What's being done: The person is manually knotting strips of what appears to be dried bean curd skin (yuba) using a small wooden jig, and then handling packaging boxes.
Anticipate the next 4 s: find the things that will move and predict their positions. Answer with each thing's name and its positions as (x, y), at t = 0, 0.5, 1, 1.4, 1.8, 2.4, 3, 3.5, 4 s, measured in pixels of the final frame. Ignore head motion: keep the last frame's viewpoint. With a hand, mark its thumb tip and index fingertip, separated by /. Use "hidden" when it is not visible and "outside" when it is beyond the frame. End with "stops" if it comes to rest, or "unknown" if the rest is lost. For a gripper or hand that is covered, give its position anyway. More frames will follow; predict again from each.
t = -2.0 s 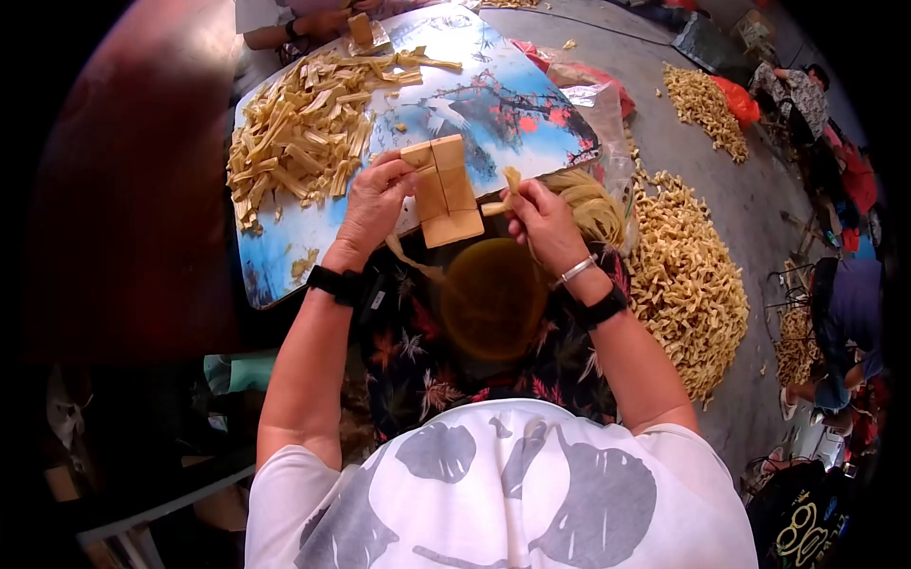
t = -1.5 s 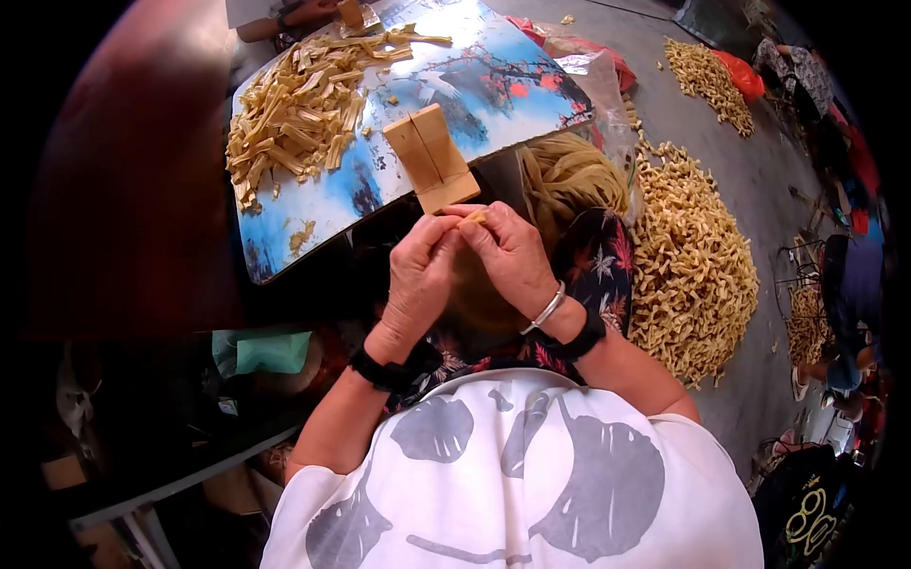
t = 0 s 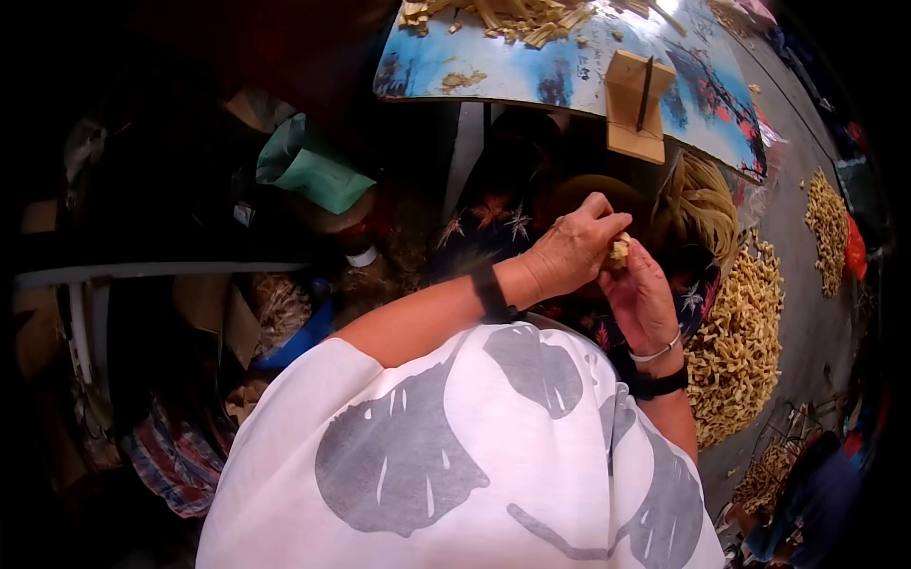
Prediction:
long yuba strip: (619, 250) (596, 222) (612, 213) (617, 222) (630, 161) (598, 95) (632, 212) (624, 229) (625, 247)
left hand: (612, 238)/(623, 223) (577, 196)/(578, 196) (602, 215)/(609, 212) (606, 226)/(607, 227) (610, 161)/(606, 159) (612, 69)/(616, 80) (607, 199)/(604, 217) (594, 247)/(600, 247) (619, 228)/(642, 202)
right hand: (638, 243)/(618, 238) (608, 239)/(604, 247) (598, 224)/(617, 213) (618, 221)/(623, 218) (675, 164)/(658, 163) (672, 103)/(671, 100) (640, 211)/(642, 197) (623, 249)/(623, 238) (634, 220)/(627, 222)

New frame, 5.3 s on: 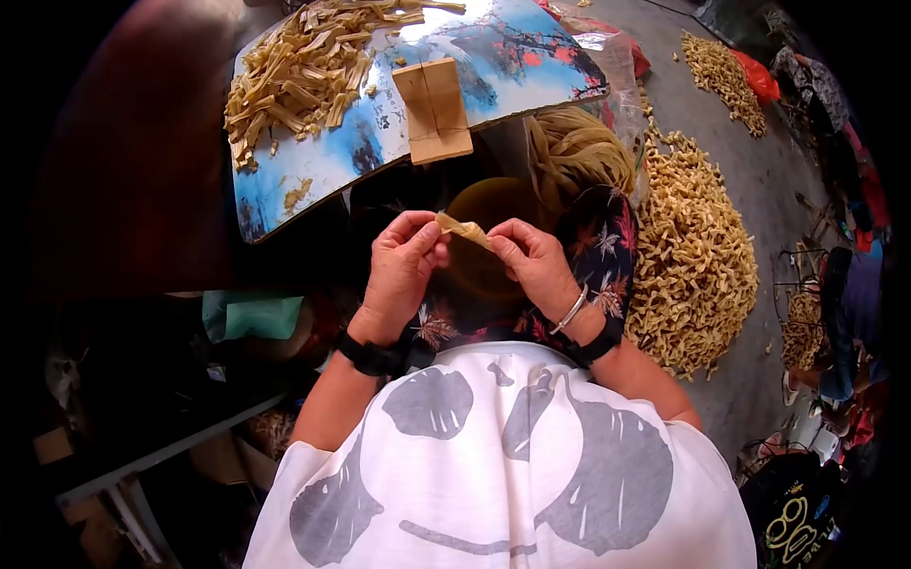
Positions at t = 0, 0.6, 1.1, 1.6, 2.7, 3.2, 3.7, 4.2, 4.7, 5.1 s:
wooden cutting jig with blade: (433, 111) (433, 111) (433, 111) (433, 111) (433, 111) (433, 114) (425, 105) (416, 97) (408, 92) (401, 91)
long yuba strip: (467, 230) (476, 238) (448, 198) (426, 121) (404, 177) (397, 170) (386, 99) stops
left hand: (439, 227)/(442, 219) (466, 252)/(474, 253) (431, 210)/(429, 203) (414, 123)/(408, 122) (392, 106)/(399, 91) (398, 104)/(393, 93) (391, 102)/(387, 88) (384, 109)/(385, 86) stops
right hand: (488, 245)/(495, 248) (472, 238)/(484, 225) (474, 181)/(477, 186) (465, 102)/(476, 102) (523, 159)/(524, 158) (473, 122)/(473, 109) outside outside outside (388, 1)/outside

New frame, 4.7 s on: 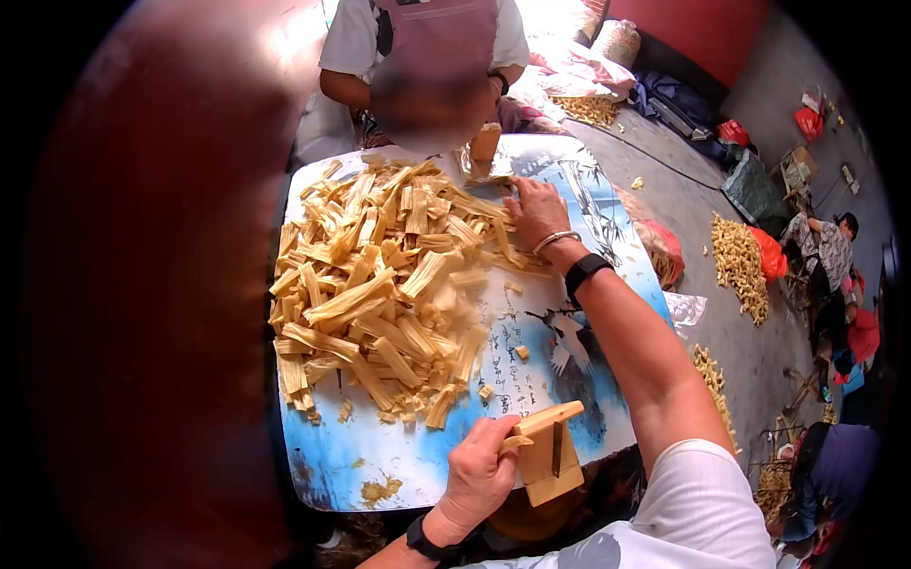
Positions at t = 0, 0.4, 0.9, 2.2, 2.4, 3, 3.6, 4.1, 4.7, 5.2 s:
wooden cutting jig with blade: (549, 452) (544, 453) (547, 451) (557, 458) (561, 466) (553, 429) (584, 508) (582, 512) (571, 479) (564, 455)
long yuba strip: (515, 444) (515, 443) (517, 442) (499, 495) (503, 499) (494, 486) (500, 514) outside (601, 484) (595, 502)
left hand: (510, 445)/(519, 420) (508, 445)/(516, 421) (509, 445)/(519, 420) (521, 433)/(517, 420) (521, 440)/(520, 426) (504, 405)/(510, 380) (507, 469)/(500, 441) outside/(557, 538) (554, 507)/(560, 488) (552, 496)/(558, 479)
right hand: (507, 201)/(511, 186) (504, 205)/(506, 193) (507, 199)/(500, 175) (592, 486)/(595, 468) (584, 497)/(594, 482) (582, 466)/(590, 456) (597, 520)/(608, 508) outside/(557, 567) (597, 487)/(603, 471) (591, 472)/(592, 465)

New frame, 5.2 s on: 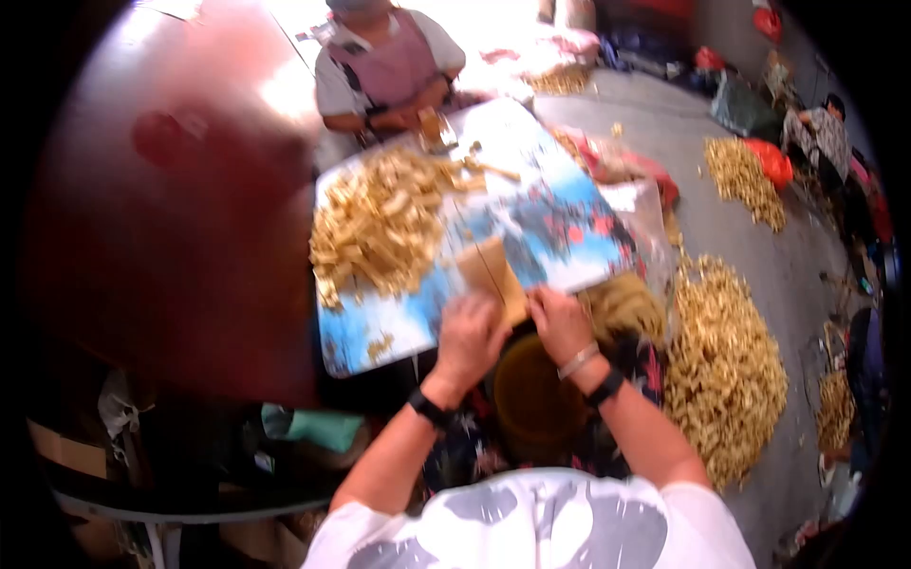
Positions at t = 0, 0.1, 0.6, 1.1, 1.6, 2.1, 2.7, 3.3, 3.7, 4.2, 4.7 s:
long yuba strip: (548, 336) (550, 342) (555, 363) (530, 406) (521, 427) (522, 441) (519, 440) (520, 416) (518, 416) (511, 409) (511, 404)
left hand: (503, 328)/(496, 304) (504, 330)/(498, 301) (501, 327)/(495, 298) (516, 398)/(535, 420) (512, 402)/(515, 395) (521, 415)/(528, 419) (520, 427)/(526, 426) (513, 414)/(520, 407) (508, 412)/(513, 400) (494, 404)/(494, 402) (510, 417)/(515, 406)
right hand: (532, 303)/(535, 300) (532, 306)/(534, 297) (548, 316)/(542, 299) (535, 400)/(533, 398) (551, 405)/(551, 408) (522, 443)/(513, 410) (527, 441)/(513, 420) (525, 413)/(523, 416) (525, 407)/(519, 397) (521, 420)/(523, 406) (518, 409)/(524, 395)

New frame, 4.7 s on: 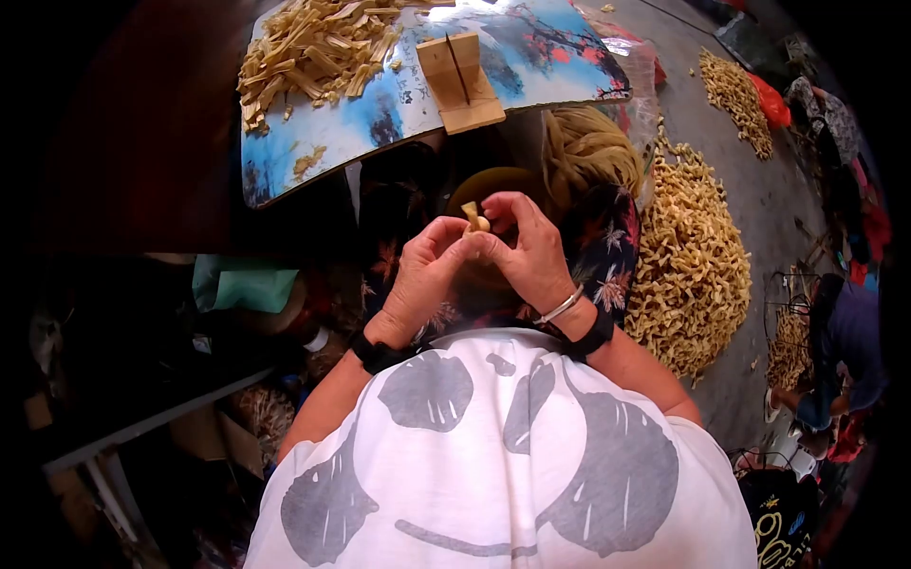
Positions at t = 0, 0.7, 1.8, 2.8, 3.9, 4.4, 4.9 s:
long yuba strip: (474, 220) (466, 244) (417, 108) (498, 248) (486, 214) (466, 209) (479, 223)
left hand: (471, 238)/(477, 227) (446, 251)/(452, 262) (414, 85)/(432, 89) (484, 235)/(491, 227) (481, 222)/(482, 220) (473, 214)/(473, 199) (472, 233)/(478, 230)
right hand: (484, 225)/(492, 208) (488, 217)/(492, 220) (504, 89)/(508, 95) (506, 242)/(502, 233) (488, 214)/(477, 215) (486, 231)/(493, 224) (482, 221)/(488, 210)

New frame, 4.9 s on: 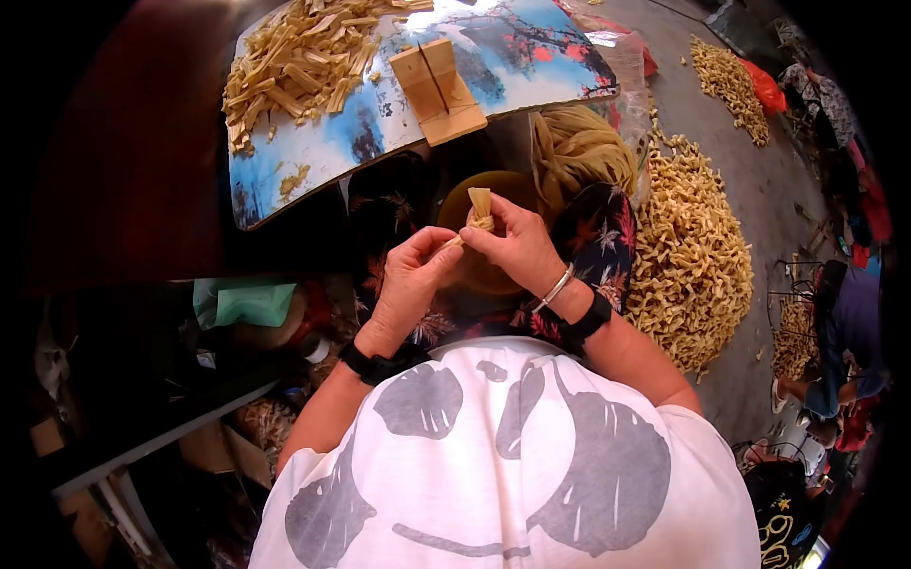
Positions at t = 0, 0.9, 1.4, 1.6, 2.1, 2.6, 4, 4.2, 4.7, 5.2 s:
long yuba strip: (464, 236) (403, 78) (388, 168) (414, 180) (453, 174) (484, 233) (468, 228) (456, 234) (454, 219) (469, 237)
small yuba knot: hidden (451, 59) (495, 147) hidden hidden hidden hidden hidden hidden hidden
left hand: (458, 247)/(464, 243) (404, 75)/(405, 79) (385, 121)/(394, 118) (418, 158)/(427, 155) (447, 181)/(461, 169) (459, 219)/(482, 237) (465, 237)/(458, 237) (431, 224)/(432, 226) (463, 233)/(467, 219) (458, 239)/(464, 245)
right hand: (467, 234)/(474, 222) (449, 61)/(459, 59) (502, 150)/(506, 145) (530, 115)/(522, 93) (502, 162)/(505, 144) (481, 229)/(477, 218) (475, 219)/(461, 226) (473, 228)/(470, 238) (474, 231)/(481, 227) (476, 222)/(478, 219)

